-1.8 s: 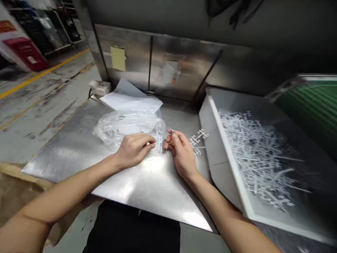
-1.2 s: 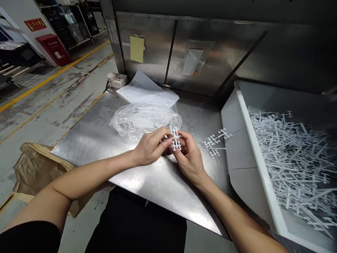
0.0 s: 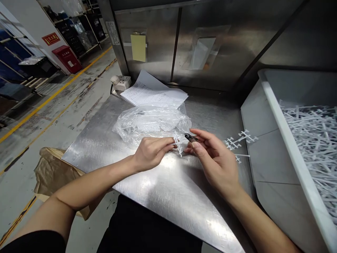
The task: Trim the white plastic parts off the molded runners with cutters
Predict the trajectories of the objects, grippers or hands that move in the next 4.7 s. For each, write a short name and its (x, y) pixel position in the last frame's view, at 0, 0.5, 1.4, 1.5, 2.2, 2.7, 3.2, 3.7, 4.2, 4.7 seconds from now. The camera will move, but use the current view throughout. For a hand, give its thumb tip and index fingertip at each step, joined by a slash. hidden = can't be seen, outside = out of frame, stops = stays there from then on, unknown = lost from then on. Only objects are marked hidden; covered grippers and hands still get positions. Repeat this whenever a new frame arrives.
small metal cutters: (190, 138) (187, 142) (184, 143) (182, 144) (181, 146) (180, 147) (179, 147) (181, 144) stops
white plastic molded runner: (178, 144) (180, 149) (180, 151) (179, 151) (179, 153) (179, 153) (179, 153) (178, 151) (172, 140) (173, 140)
left hand: (174, 146)/(177, 144) (175, 149)/(177, 152) (177, 153)/(173, 156) (177, 153)/(172, 156) (176, 151)/(174, 155) (175, 151)/(173, 155) (175, 151)/(171, 156) (175, 151)/(174, 153) (168, 140)/(165, 148) (170, 141)/(166, 150)
right hand: (193, 141)/(191, 131) (190, 146)/(185, 140) (185, 146)/(181, 144) (184, 146)/(180, 145) (183, 149)/(179, 146) (183, 149)/(179, 147) (182, 150)/(177, 147) (184, 145)/(180, 146) (185, 146)/(181, 142) (186, 146)/(181, 143)

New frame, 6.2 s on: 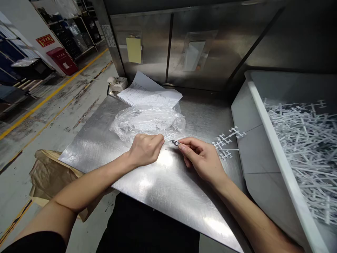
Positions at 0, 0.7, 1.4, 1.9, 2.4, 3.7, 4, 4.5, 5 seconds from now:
small metal cutters: (176, 143) (181, 137) (179, 139) (178, 139) (180, 139) (178, 142) (178, 142) (177, 143) (183, 137)
white plastic molded runner: (168, 138) (175, 144) (176, 147) (177, 147) (178, 147) (176, 148) (176, 148) (177, 149) (174, 143)
left hand: (162, 141)/(159, 144) (167, 146)/(167, 149) (167, 147)/(168, 150) (164, 147)/(166, 152) (162, 147)/(167, 152) (167, 148)/(165, 154) (167, 148)/(164, 154) (172, 151)/(166, 154) (168, 146)/(165, 151)
right hand: (179, 143)/(175, 145) (184, 139)/(180, 138) (182, 141)/(179, 139) (181, 142)/(178, 139) (183, 142)/(179, 139) (181, 144)/(178, 142) (181, 145)/(177, 142) (179, 143)/(176, 144) (185, 138)/(182, 138)

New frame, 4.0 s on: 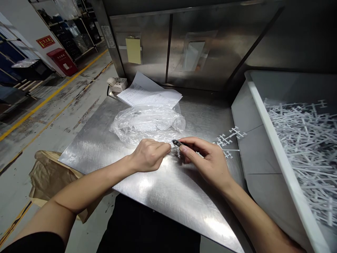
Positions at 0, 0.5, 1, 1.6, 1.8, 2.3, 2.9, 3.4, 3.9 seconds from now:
small metal cutters: (177, 143) (177, 143) (183, 137) (179, 142) (178, 143) (178, 142) (178, 142) (176, 144) (174, 145)
white plastic molded runner: (176, 149) (177, 150) (173, 144) (169, 138) (169, 138) (169, 139) (168, 139) stops
left hand: (166, 149)/(164, 155) (172, 152)/(166, 155) (168, 147)/(165, 152) (166, 139)/(166, 143) (165, 139)/(166, 143) (165, 139)/(165, 144) stops
right hand: (181, 146)/(177, 143) (178, 144)/(176, 145) (185, 139)/(182, 139) (182, 144)/(179, 143) (181, 145)/(178, 143) (180, 146)/(178, 143) (180, 143)/(178, 146) (178, 146)/(175, 146) (177, 147)/(174, 147)

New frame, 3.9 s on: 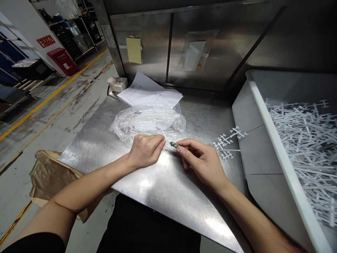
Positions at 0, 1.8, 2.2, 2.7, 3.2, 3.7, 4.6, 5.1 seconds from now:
small metal cutters: (174, 145) (181, 137) (179, 138) (136, 155) (107, 205) (229, 187) hidden hidden
left hand: (164, 141)/(164, 144) (54, 180)/(56, 178) (115, 196)/(119, 199) (140, 181)/(149, 184) unknown
right hand: (177, 147)/(175, 147) (181, 141)/(182, 140) (181, 138)/(181, 138) (135, 158)/(139, 157) (109, 210)/(108, 206) (235, 194)/(228, 187) (172, 146)/(172, 145) (172, 146)/(172, 144)

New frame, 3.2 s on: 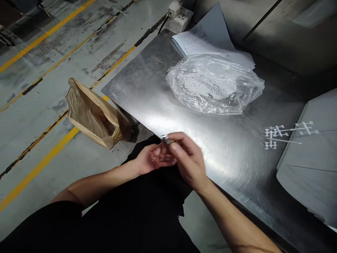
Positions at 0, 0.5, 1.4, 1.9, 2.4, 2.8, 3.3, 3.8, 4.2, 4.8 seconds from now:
small metal cutters: (167, 141) (301, 164) hidden hidden hidden (260, 107) (240, 112) (242, 113) (242, 113) (227, 114)
white plastic molded runner: hidden hidden hidden hidden outside (235, 113) (232, 117) (231, 119) stops
right hand: (172, 144)/(166, 141) (309, 170)/(294, 164) (234, 115)/(232, 115) (234, 115)/(233, 113) (262, 116)/(247, 116) (259, 110)/(256, 109) (243, 115)/(240, 112) (243, 116)/(242, 111) (243, 117)/(239, 113) (233, 115)/(225, 118)

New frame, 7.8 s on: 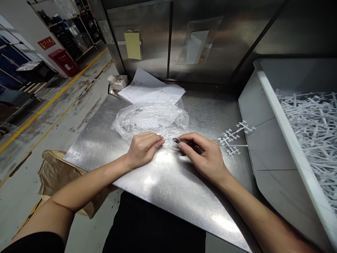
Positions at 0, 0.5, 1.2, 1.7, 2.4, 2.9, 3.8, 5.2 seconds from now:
white plastic molded runner: (168, 138) (169, 139) (168, 142) (169, 141) (174, 149) (175, 150) stops
left hand: (164, 141)/(163, 146) (164, 141)/(163, 146) (163, 142)/(163, 146) (163, 142)/(162, 147) (168, 151)/(166, 154) (169, 153)/(165, 157) stops

